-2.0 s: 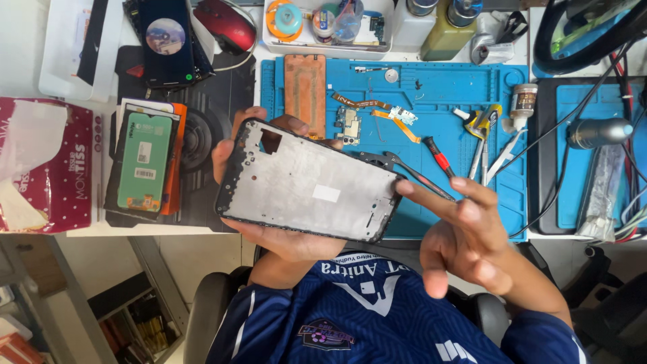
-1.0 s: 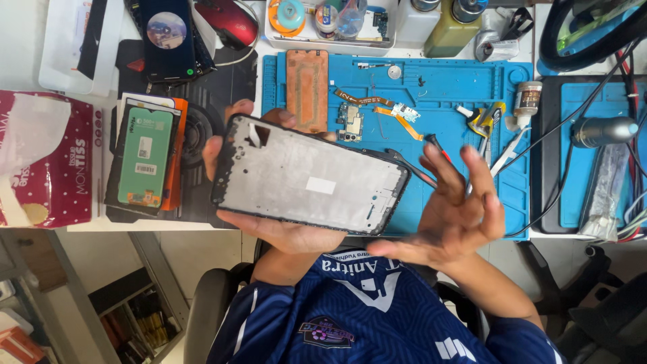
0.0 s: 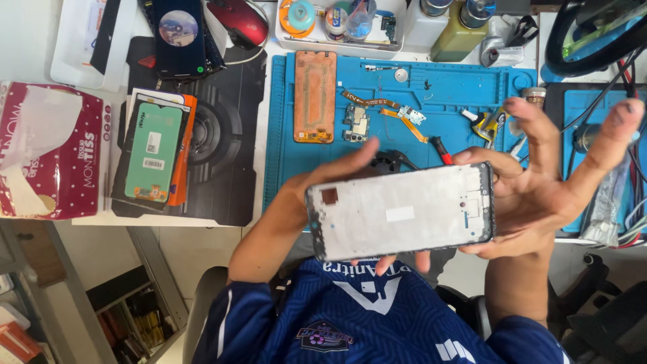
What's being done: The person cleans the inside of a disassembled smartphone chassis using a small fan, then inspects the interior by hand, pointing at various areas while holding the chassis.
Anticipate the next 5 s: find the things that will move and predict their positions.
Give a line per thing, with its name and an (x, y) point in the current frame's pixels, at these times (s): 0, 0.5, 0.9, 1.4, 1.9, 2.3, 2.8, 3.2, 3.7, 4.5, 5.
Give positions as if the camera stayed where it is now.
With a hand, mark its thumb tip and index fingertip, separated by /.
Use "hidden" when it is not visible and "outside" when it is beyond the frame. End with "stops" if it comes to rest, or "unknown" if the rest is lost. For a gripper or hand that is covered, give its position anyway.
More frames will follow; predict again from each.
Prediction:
black and silver smartphone chassis: (400, 211) (419, 184) (423, 165) (425, 151) (407, 142) (393, 139) (404, 175) (400, 190) (395, 192) (396, 198) (397, 199)
left hand: (369, 131)/(425, 199) (381, 141)/(441, 184) (372, 139)/(447, 158) (360, 142)/(440, 151) (342, 152)/(436, 144) (327, 152)/(427, 137) (348, 174)/(432, 174) (339, 175)/(432, 194) (337, 177)/(424, 195) (343, 184)/(420, 200) (347, 183)/(421, 195)
right hand: (453, 241)/(635, 123) (483, 210)/(612, 84) (490, 227)/outside (448, 339)/(542, 248) (448, 344)/(522, 220) (484, 357)/(539, 225) (508, 265)/outside (471, 258)/(595, 185) (465, 222)/(609, 191) (602, 239)/(537, 155) (549, 294)/outside

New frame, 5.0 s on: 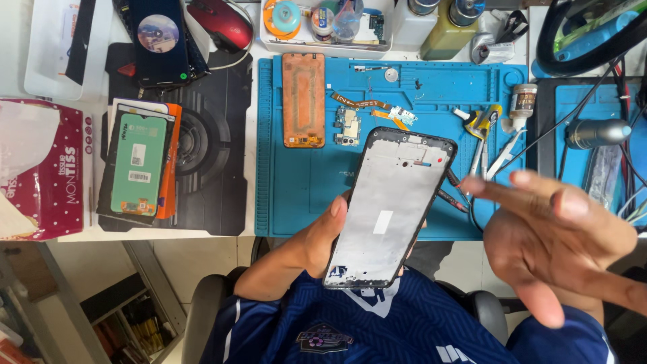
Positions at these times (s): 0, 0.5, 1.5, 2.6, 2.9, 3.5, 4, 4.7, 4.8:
black and silver smartphone chassis: (388, 208) (384, 203) (386, 193) (384, 170) (380, 169) (382, 168) (376, 157) (373, 150) (374, 150)
left hand: (336, 195)/(412, 201) (334, 183)/(409, 201) (335, 171)/(410, 188) (329, 149)/(405, 165) (326, 151)/(404, 160) (327, 153)/(404, 163) (322, 142)/(400, 150) stops
right hand: (544, 304)/outside (511, 312)/(620, 310) (471, 282)/(547, 250) (465, 293)/(511, 241) (501, 337)/(523, 273) (507, 337)/(546, 276) (476, 331)/(488, 276) (506, 336)/(512, 277) (499, 319)/(519, 262)

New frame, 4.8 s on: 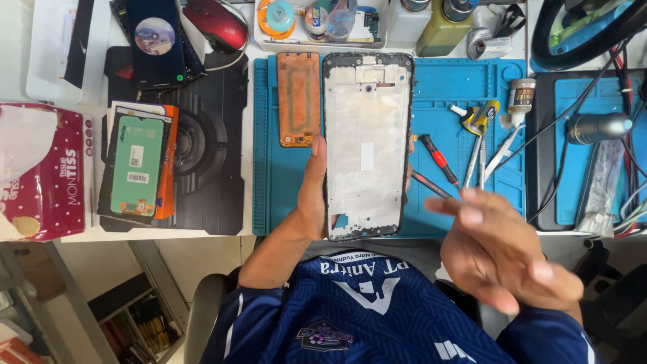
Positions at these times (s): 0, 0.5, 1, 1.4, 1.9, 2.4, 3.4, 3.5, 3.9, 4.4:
black and silver smartphone chassis: (367, 146) (358, 147) (353, 142) (342, 144) (321, 158) (314, 155) (312, 155) (315, 153) (312, 144) (319, 136)
left hand: (313, 136)/(395, 142) (305, 147)/(385, 148) (305, 155)/(388, 149) (289, 172)/(378, 139) (268, 201)/(347, 118) (263, 197)/(348, 123) (262, 195)/(344, 117) (261, 192)/(343, 117) (257, 175)/(345, 114) (258, 152)/(355, 116)
right hand: (493, 314)/(511, 255) (477, 328)/(507, 283) (473, 256)/(466, 211) (448, 269)/(486, 249) (431, 292)/(455, 240) (455, 247)/(479, 211) (432, 242)/(415, 187) (422, 253)/(407, 200) (411, 242)/(408, 194) (402, 238)/(404, 195)

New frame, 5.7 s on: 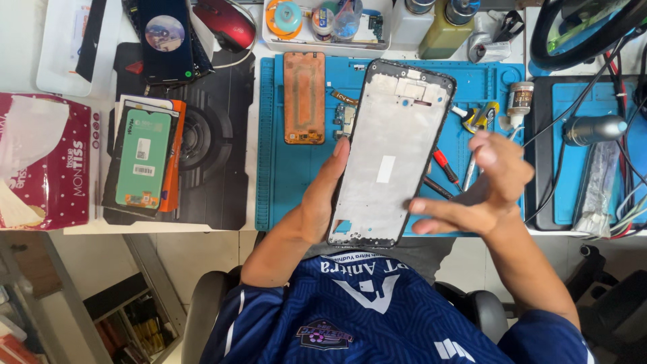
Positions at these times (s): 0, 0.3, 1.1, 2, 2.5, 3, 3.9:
black and silver smartphone chassis: (389, 156) (391, 158) (393, 172) (397, 187) (393, 170) (381, 154) (379, 159)
left hand: (339, 136)/(409, 142) (342, 138)/(413, 143) (341, 147)/(414, 160) (352, 168)/(408, 186) (342, 140)/(412, 161) (329, 134)/(388, 130) (325, 146)/(395, 140)
right hand: (408, 233)/(410, 201) (437, 206)/(445, 148) (433, 289)/(410, 218) (440, 297)/(427, 219) (436, 252)/(447, 159) (411, 282)/(411, 187) (377, 262)/(421, 164)

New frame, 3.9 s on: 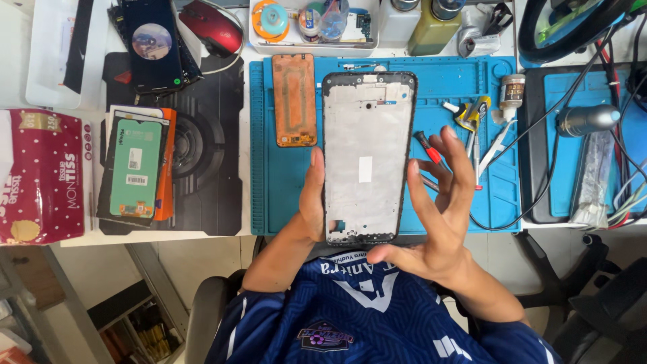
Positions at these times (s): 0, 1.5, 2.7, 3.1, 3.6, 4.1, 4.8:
black and silver smartphone chassis: (367, 158) (362, 152) (349, 143) (345, 142) (357, 155) (375, 170) (380, 180)
left hand: (312, 148)/(383, 138) (307, 143)/(383, 140) (299, 144)/(374, 131) (294, 144)/(370, 128) (304, 147)/(380, 137) (324, 154)/(395, 151) (341, 152)/(388, 162)
right hand: (367, 262)/(407, 162) (371, 246)/(398, 201) (387, 219)/(408, 211) (413, 218)/(431, 202) (480, 184)/(461, 190) (415, 199)/(477, 107) (407, 209)/(441, 118)

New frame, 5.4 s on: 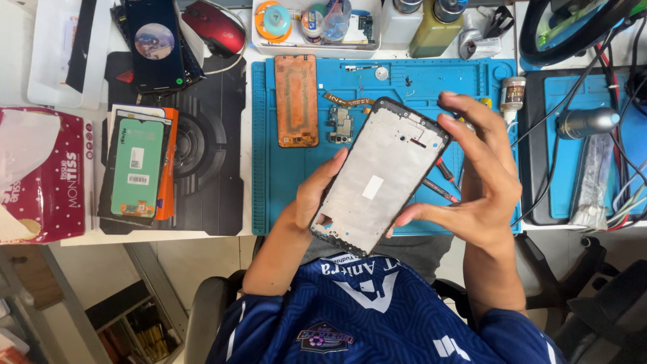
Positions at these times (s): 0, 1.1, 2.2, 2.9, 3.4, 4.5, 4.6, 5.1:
black and silver smartphone chassis: (378, 178) (376, 176) (377, 186) (379, 181) (375, 184) (389, 195) (389, 194) (379, 194)
left hand: (339, 151)/(376, 164) (335, 153)/(377, 164) (327, 176)/(385, 171) (334, 171)/(386, 159) (333, 190)/(376, 135) (347, 211)/(393, 161) (348, 210)/(393, 163) (337, 207)/(389, 159)
right hand: (399, 224)/(442, 122) (397, 208)/(436, 119) (429, 185)/(428, 186) (430, 153)/(437, 105) (420, 185)/(405, 170) (424, 151)/(421, 166) (424, 149)/(421, 165) (402, 190)/(411, 171)

